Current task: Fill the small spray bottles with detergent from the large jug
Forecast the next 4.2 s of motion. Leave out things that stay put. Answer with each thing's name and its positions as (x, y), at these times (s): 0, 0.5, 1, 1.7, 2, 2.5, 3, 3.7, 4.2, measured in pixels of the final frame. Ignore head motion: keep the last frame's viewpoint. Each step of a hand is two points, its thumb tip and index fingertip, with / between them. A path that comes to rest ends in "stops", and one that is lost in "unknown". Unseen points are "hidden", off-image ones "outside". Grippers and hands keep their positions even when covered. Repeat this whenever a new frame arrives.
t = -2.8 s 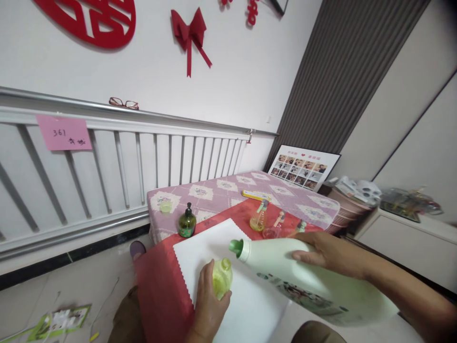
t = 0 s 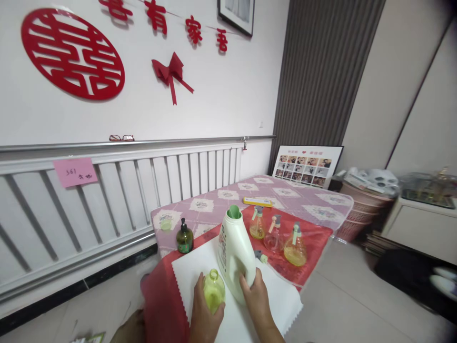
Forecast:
large pale green detergent jug: (236, 255) (237, 256) (237, 258) (232, 254) (239, 248) (246, 259) (246, 260) (248, 255) (247, 251)
small yellow-green spray bottle: (214, 291) (214, 291) (205, 273) stops
left hand: (216, 303)/(201, 274) (215, 308)/(201, 276) (205, 284)/(196, 258) (199, 291)/(194, 260) stops
right hand: (241, 271)/(246, 269) (241, 270)/(246, 270) (242, 270)/(247, 273) (239, 251)/(245, 255) (243, 232)/(254, 242) (238, 242)/(248, 248) (229, 245)/(240, 247) (231, 241)/(239, 242) (231, 243)/(239, 241)

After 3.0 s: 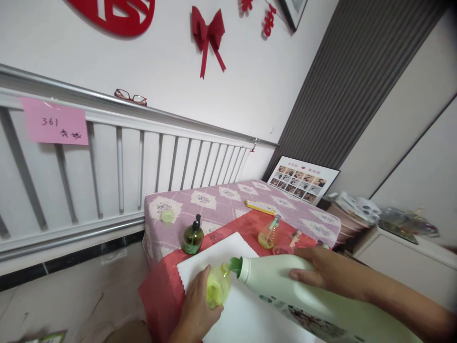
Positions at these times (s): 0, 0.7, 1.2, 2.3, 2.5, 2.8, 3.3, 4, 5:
large pale green detergent jug: (318, 298) (320, 292) (316, 286) stops

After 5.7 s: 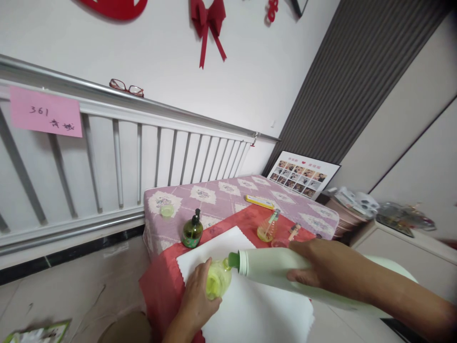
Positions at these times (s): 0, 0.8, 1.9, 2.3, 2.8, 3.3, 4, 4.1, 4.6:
large pale green detergent jug: (320, 279) (254, 237) (239, 238) stops
small yellow-green spray bottle: (218, 279) (216, 280) (209, 282) (211, 280) (239, 317) (244, 335) stops
grey and green trigger spray head: hidden hidden (268, 262) (299, 261) (367, 299) (345, 310) (284, 309) (289, 308) (283, 321)
left hand: (214, 299)/(209, 259) (212, 300)/(205, 261) (207, 296)/(200, 264) (215, 297)/(201, 262) outside/(221, 291) outside/(227, 307) stops
right hand: (294, 273)/(295, 266) (267, 230)/(266, 230) (270, 264)/(271, 261) (304, 262)/(293, 260) (360, 305)/(338, 294) (323, 304)/(309, 304) (271, 320)/(263, 298) (273, 318)/(267, 290) (272, 328)/(264, 304)

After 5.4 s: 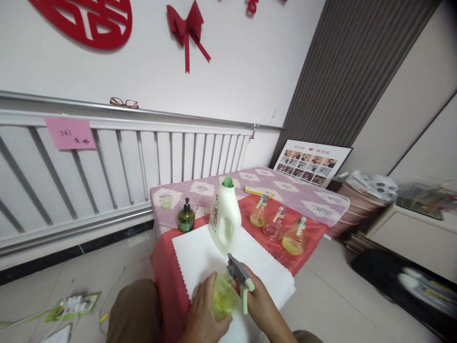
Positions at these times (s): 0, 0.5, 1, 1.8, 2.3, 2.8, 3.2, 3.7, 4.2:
small yellow-green spray bottle: (224, 296) (222, 297) (220, 301) (224, 290) (228, 293) (232, 303) (229, 303) (222, 294) (225, 299)
grey and green trigger spray head: (239, 274) (234, 277) (228, 275) stops
left hand: (221, 319)/(213, 275) (222, 320)/(213, 275) (220, 313)/(215, 279) (232, 281)/(221, 277) (233, 281)/(225, 274) (230, 278)/(230, 266) (226, 279)/(222, 268) (227, 287)/(225, 273) (226, 285)/(224, 277)
right hand: (230, 278)/(225, 265) (231, 283)/(227, 276) (225, 279)/(229, 275) (234, 269)/(227, 273) (227, 290)/(230, 278) (235, 282)/(229, 261) (229, 280)/(224, 272) (224, 281)/(229, 274) (229, 281)/(221, 269)

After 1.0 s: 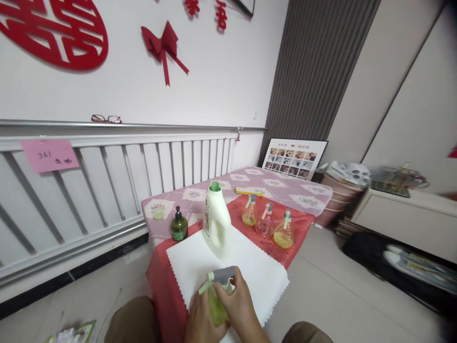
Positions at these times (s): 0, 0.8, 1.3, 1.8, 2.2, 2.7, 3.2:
small yellow-green spray bottle: (218, 305) (219, 293) (222, 295) (226, 303) (224, 304) (218, 297) (221, 302)
left hand: (219, 317)/(212, 284) (226, 282)/(216, 280) (226, 282)/(219, 277) (222, 279)/(223, 268) (219, 280)/(216, 271) (221, 289)/(220, 276) (220, 287)/(219, 280)
right hand: (218, 281)/(222, 277) (226, 270)/(220, 274) (221, 292)/(223, 279) (227, 282)/(221, 262) (222, 282)/(216, 275) (218, 283)/(222, 276) (221, 283)/(214, 272)

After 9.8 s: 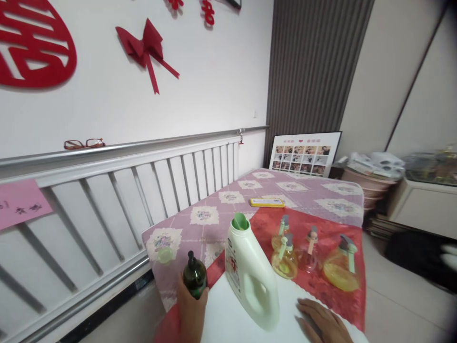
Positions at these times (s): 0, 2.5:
dark green pump bottle: (194, 277) outside
left hand: (201, 284)/(179, 272) outside
right hand: (299, 321)/(298, 306) outside

